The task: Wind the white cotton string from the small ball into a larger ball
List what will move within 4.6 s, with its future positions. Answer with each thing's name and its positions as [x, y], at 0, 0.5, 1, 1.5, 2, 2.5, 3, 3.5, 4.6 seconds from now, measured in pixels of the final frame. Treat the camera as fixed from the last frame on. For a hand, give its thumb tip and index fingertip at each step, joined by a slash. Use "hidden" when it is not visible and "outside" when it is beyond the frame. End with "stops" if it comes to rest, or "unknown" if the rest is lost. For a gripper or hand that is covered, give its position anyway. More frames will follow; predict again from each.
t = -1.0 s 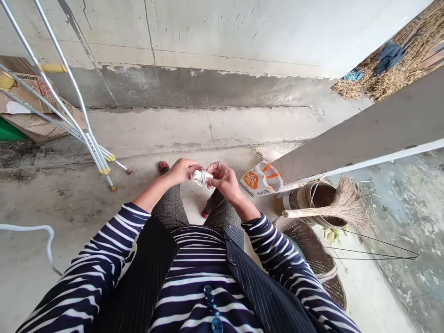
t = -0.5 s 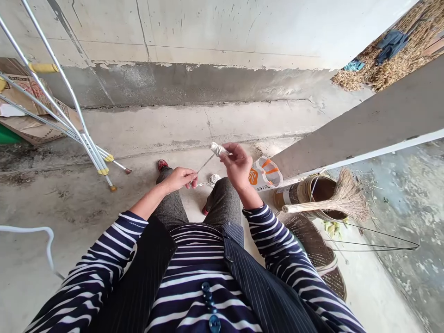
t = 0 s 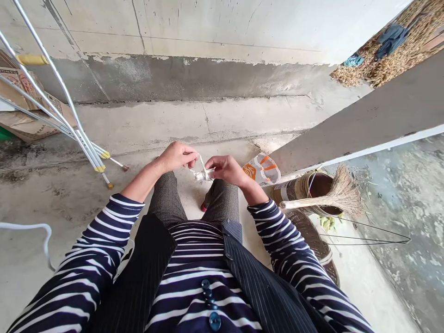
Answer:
small wound bundle of white string: [202, 175] [222, 145] [210, 175] [217, 149] [200, 187] [203, 193] [200, 187] [197, 168] [217, 169]
left hand: [200, 158]/[197, 166] [207, 172]/[201, 181] [208, 165]/[201, 174] [209, 174]/[204, 182] [199, 178]/[195, 186] [203, 187]/[200, 195] [197, 186]/[191, 195] [196, 183]/[191, 194] [203, 182]/[202, 189]
right hand: [206, 175]/[206, 171] [222, 149]/[223, 147] [215, 177]/[215, 171] [218, 152]/[219, 152] [202, 191]/[204, 184] [205, 199]/[207, 190] [199, 194]/[203, 184] [196, 170]/[202, 166] [218, 169]/[223, 168]

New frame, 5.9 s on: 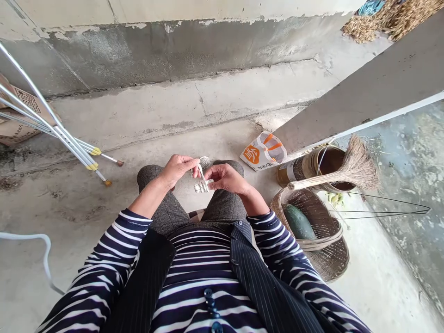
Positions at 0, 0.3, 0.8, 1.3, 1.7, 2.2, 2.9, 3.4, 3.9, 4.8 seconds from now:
small wound bundle of white string: [202, 186] [205, 184] [211, 171] [260, 152] [319, 154] [280, 161] [213, 171] [208, 176] [206, 181] [205, 171]
left hand: [202, 161]/[195, 176] [206, 170]/[196, 180] [212, 175]/[211, 182] [181, 165]/[181, 170] [148, 152]/[154, 154] [147, 142]/[159, 144] [212, 171]/[214, 171] [202, 164]/[200, 175] [203, 164]/[194, 174] [213, 176]/[206, 182]
right hand: [205, 190]/[205, 182] [209, 188]/[206, 175] [214, 175]/[211, 167] [257, 162]/[261, 153] [307, 168]/[316, 153] [277, 168]/[278, 157] [215, 173]/[219, 164] [208, 179]/[212, 173] [207, 184]/[209, 176] [207, 174]/[208, 169]

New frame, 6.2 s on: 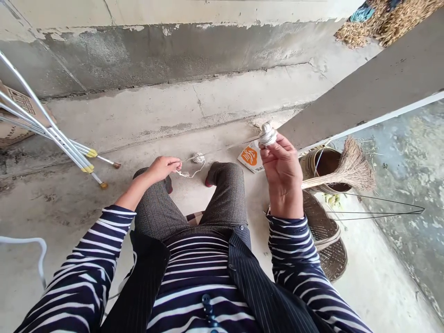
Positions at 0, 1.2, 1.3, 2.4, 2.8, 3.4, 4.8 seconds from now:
small wound bundle of white string: [267, 136] [200, 168] [208, 163] [206, 166] [203, 163] [204, 160] [201, 176]
left hand: [181, 165]/[181, 170] [200, 176]/[200, 180] [204, 179]/[202, 186] [204, 180]/[201, 188] [203, 168]/[204, 167] [202, 172]/[203, 176] [202, 165]/[199, 169]
right hand: [262, 142]/[266, 136] [202, 169]/[205, 163] [207, 165]/[210, 160] [209, 167]/[209, 159] [205, 164]/[205, 161] [205, 161]/[204, 157] [206, 177]/[205, 173]

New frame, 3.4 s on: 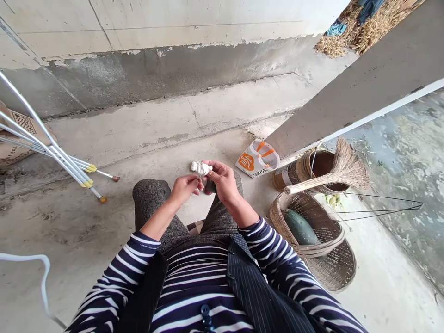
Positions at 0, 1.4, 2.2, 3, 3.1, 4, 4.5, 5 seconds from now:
small wound bundle of white string: [201, 168] [200, 184] [204, 190] [202, 194] [203, 190] [281, 168] [278, 165] [238, 167]
left hand: [200, 180]/[201, 183] [200, 173]/[198, 177] [199, 177]/[199, 184] [203, 183]/[195, 191] [204, 183]/[198, 191] [160, 159]/[166, 160] [142, 121]/[146, 108] [213, 171]/[215, 160]
right hand: [202, 169]/[201, 165] [204, 185]/[203, 180] [206, 191]/[204, 184] [206, 194]/[203, 186] [207, 190]/[205, 184] [275, 177]/[283, 162] [274, 173]/[280, 163] [238, 175]/[236, 165]

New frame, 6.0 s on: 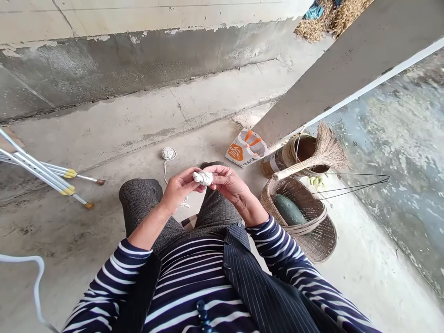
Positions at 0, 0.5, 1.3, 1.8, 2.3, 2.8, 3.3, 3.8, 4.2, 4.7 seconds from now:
small wound bundle of white string: [203, 178] [197, 186] [194, 187] [194, 184] [207, 162] [222, 143] [237, 148] [228, 144] [222, 153] [205, 157]
left hand: [202, 179]/[203, 173] [197, 175]/[197, 179] [196, 173]/[187, 183] [196, 174]/[192, 179] [196, 175]/[194, 170] [201, 184]/[197, 194] [165, 153]/[165, 147] [208, 168]/[206, 172] [191, 159]/[191, 161] [205, 171]/[204, 168]
right hand: [207, 179]/[203, 173] [200, 189]/[201, 179] [201, 188]/[197, 176] [198, 184]/[194, 176] [208, 163]/[207, 159] [218, 149]/[222, 145] [237, 151]/[238, 143] [226, 150]/[229, 142] [221, 158]/[222, 151] [206, 161]/[206, 155]

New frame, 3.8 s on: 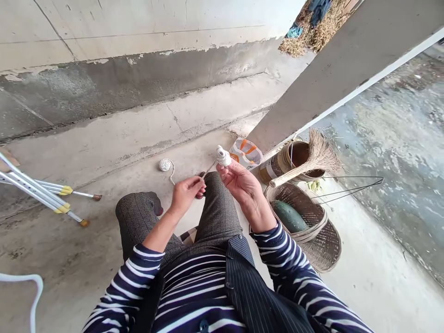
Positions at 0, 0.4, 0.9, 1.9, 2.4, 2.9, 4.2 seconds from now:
small wound bundle of white string: [223, 157] [217, 166] [202, 170] [208, 172] [221, 162] [321, 125] [196, 173]
left hand: [205, 181]/[204, 184] [188, 173]/[188, 175] [202, 185]/[201, 181] [195, 194]/[194, 193] [192, 204]/[190, 210] [159, 175]/[159, 178] [191, 197]/[191, 206]
right hand: [222, 163]/[224, 156] [217, 171]/[217, 164] [202, 175]/[203, 169] [208, 178]/[208, 170] [221, 165]/[219, 158] [308, 139]/[325, 117] [201, 172]/[198, 170]

